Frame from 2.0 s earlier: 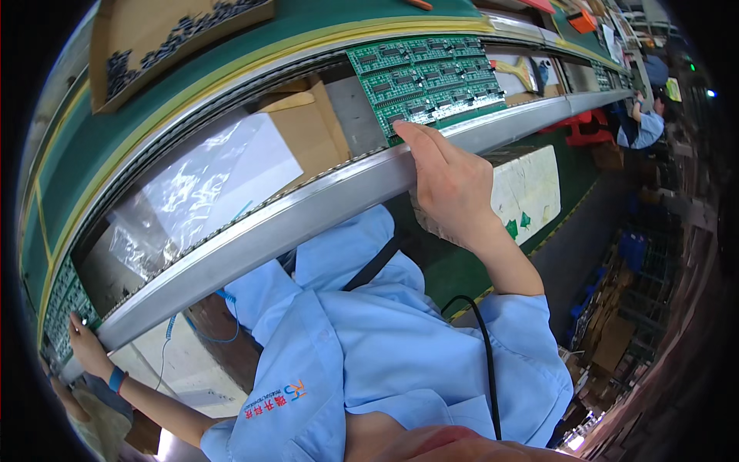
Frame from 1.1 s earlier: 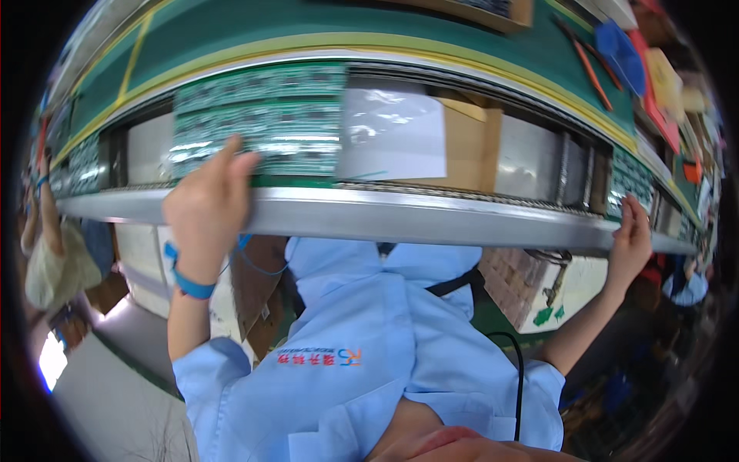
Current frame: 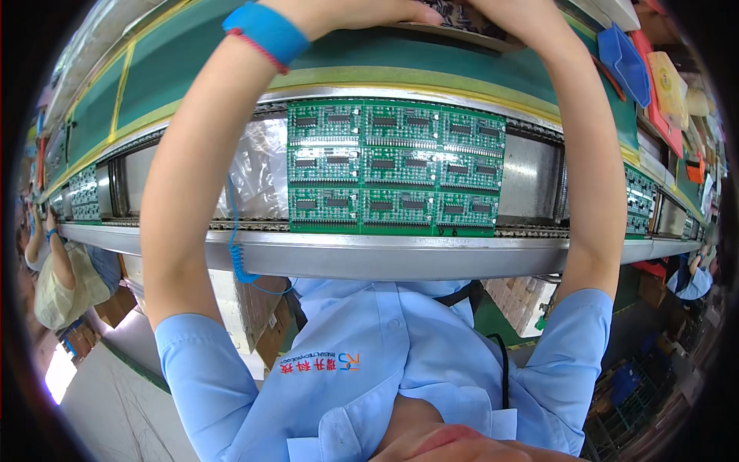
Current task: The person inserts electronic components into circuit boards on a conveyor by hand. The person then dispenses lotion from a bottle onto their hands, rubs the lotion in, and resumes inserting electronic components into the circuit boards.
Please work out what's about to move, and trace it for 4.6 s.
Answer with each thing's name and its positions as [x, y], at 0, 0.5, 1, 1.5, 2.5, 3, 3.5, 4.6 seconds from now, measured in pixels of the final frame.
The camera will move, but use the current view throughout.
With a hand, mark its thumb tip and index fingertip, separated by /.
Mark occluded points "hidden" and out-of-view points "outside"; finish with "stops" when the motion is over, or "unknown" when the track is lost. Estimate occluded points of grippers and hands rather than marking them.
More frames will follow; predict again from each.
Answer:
handful of small black capacitors: hidden hidden hidden [433, 162] [426, 173] [423, 165] [417, 153] [429, 178]
small black capacitor: hidden hidden [537, 143] [508, 135] [499, 139] stops
small black capacitor: hidden hidden hidden [450, 161] [467, 187] [524, 173] [506, 175] [493, 183]
small black capacitor: hidden hidden hidden hidden hidden hidden [456, 156] [507, 217]
left hand: [430, 11]/outside outside outside [449, 160]/[466, 158] [465, 183]/[469, 184] [454, 165]/[467, 167] [456, 153]/[468, 152] [458, 182]/[473, 193]
right hand: outside [545, 22]/[541, 20] [539, 147]/[534, 137] [517, 138]/[518, 131] [504, 185]/[503, 162] [529, 177]/[534, 167] [514, 177]/[518, 174] [514, 218]/[517, 216]

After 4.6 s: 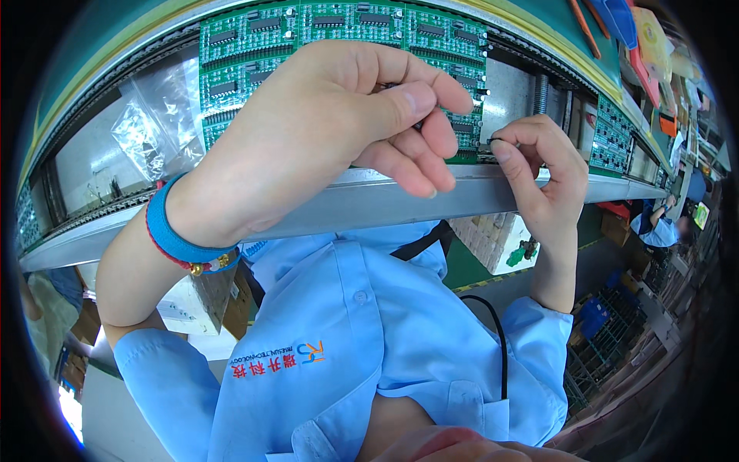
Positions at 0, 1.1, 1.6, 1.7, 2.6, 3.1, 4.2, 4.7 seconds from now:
handful of small black capacitors: [393, 88] [339, 133] [263, 23] [262, 25] [263, 20] [251, 23] [276, 67] [280, 70]
small black capacitor: hidden [416, 105] [405, 39] [409, 36] [414, 32] [409, 32] [354, 20] [354, 20]
left hand: [437, 87]/[453, 108] [412, 85]/[405, 123] [295, 30]/[335, 15] outside [304, 19]/[349, 26] outside/[331, 22] [283, 13]/[336, 13] outside/[353, 25]
right hand: [498, 145]/[502, 142] [456, 125]/[471, 97] [420, 41]/[416, 26] [422, 36]/[418, 23] [429, 30]/[425, 21] [427, 33]/[423, 24] [438, 68]/[437, 65] [426, 85]/[435, 82]

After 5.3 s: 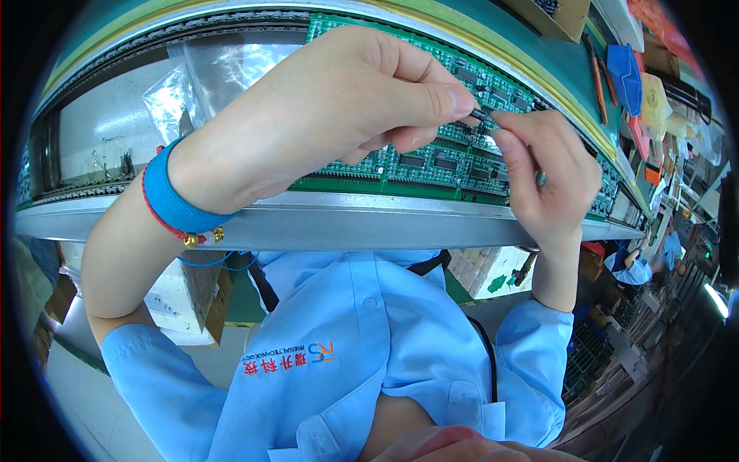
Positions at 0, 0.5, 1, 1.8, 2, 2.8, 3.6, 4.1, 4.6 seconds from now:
handful of small black capacitors: [390, 75] [385, 53] [387, 90] [394, 76] [403, 81] [392, 108] [394, 108] [323, 51] hidden
small black capacitor: [479, 115] [489, 160] [469, 176] [461, 174] hidden hidden hidden hidden hidden
small black capacitor: hidden hidden hidden hidden hidden hidden [477, 104] [457, 70] [420, 57]
left hand: [470, 98]/[454, 128] [453, 77]/[442, 62] [443, 78]/[447, 87] [461, 30]/[470, 67] [443, 4]/[465, 66] [465, 14]/[485, 76] [475, 27]/[493, 94] outside/[420, 24] outside/[404, 14]
right hand: [490, 135]/[502, 126] [489, 164]/[499, 155] [473, 180]/[483, 177] [499, 167]/[504, 157] [493, 122]/[501, 103] [457, 128]/[432, 99] [480, 118]/[481, 100] [464, 78]/[462, 66] [433, 62]/[424, 51]

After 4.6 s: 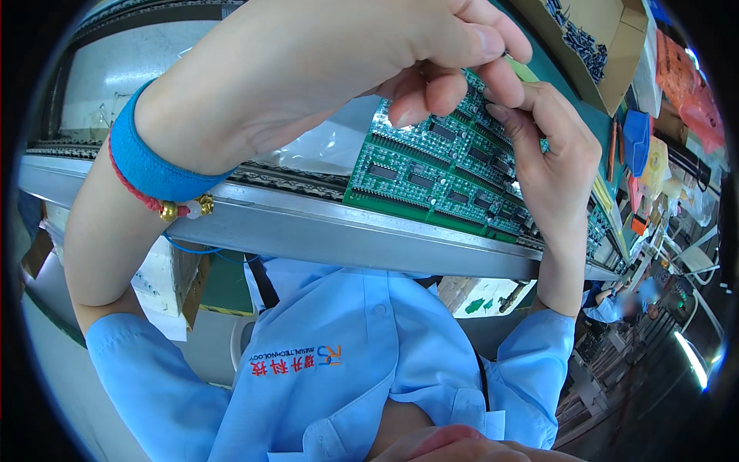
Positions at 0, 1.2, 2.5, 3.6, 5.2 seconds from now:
small black capacitor: hidden [528, 133] [462, 151] hidden hidden
small black capacitor: hidden hidden hidden [457, 195] [441, 195]
left hand: [485, 41]/[495, 61] [529, 69]/[503, 65] [509, 76]/[499, 96] [548, 96]/[555, 112] [518, 66]/[480, 125]
right hand: [497, 109]/[495, 98] [538, 148]/[561, 134] [481, 158]/[479, 138] [467, 197]/[467, 182] [457, 210]/[458, 186]

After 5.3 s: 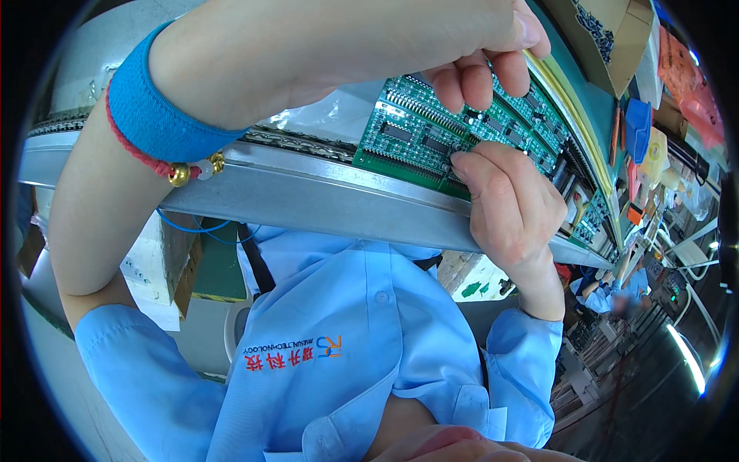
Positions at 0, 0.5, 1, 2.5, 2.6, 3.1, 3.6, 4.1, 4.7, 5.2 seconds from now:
green circuit board panel: [590, 219] [590, 219] [590, 219] [590, 219] [590, 219] [590, 219] [590, 219] [576, 199] [577, 204] [577, 206]
green circuit board panel: [476, 127] [476, 127] [489, 128] [567, 189] [567, 189] [571, 195] stops
left hand: [543, 31]/[506, 83] outside/[514, 3] outside outside outside outside outside outside outside outside
right hand: [468, 183]/[468, 154] [408, 224]/[392, 197] [405, 211]/[409, 165] [524, 225]/[538, 208] [525, 225]/[538, 208] [525, 221]/[538, 208] [587, 248]/[600, 241] [583, 238]/[592, 230] [583, 240]/[592, 232] [589, 237]/[594, 231]

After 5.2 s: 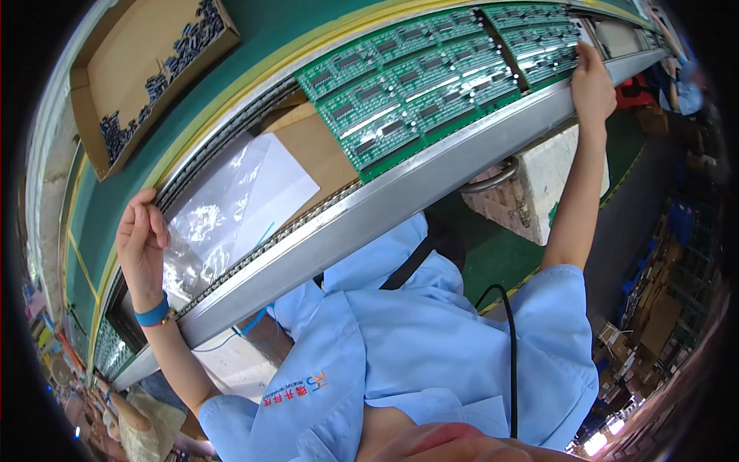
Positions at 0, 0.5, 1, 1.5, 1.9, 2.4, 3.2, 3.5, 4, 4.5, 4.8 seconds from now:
green circuit board panel: [538, 40] [542, 39] [548, 41] [548, 46] [548, 46] [548, 46] [585, 38] [593, 41] [574, 30] hidden hidden
green circuit board panel: [413, 85] [413, 85] [413, 85] [413, 85] [412, 85] [438, 77] [500, 50] [512, 48] [494, 44] [565, 32] [565, 32]
green circuit board panel: [111, 351] [111, 351] [111, 351] [111, 351] [111, 351] [111, 351] [111, 351] [111, 351] [138, 304] [221, 203] [238, 186]
green circuit board panel: hidden hidden hidden hidden hidden hidden hidden hidden [95, 381] [120, 364] [124, 337]
left hand: [136, 207]/[151, 190] [135, 213]/[150, 193] [135, 219]/[150, 197] [137, 223]/[150, 202] [136, 224]/[150, 203] [136, 220]/[148, 201] [140, 217]/[155, 200] [144, 213]/[160, 200] [190, 283]/[203, 262] [137, 312]/[136, 303] [128, 318]/[127, 315]
right hand: [584, 54]/[582, 41] [589, 55]/[588, 44] [588, 55]/[590, 46] [478, 119]/[462, 95] [463, 130]/[439, 88] [488, 118]/[452, 75] [537, 89]/[525, 52] [514, 80]/[516, 48] [468, 76]/[482, 37] [541, 44]/[548, 21] [561, 39]/[571, 23]

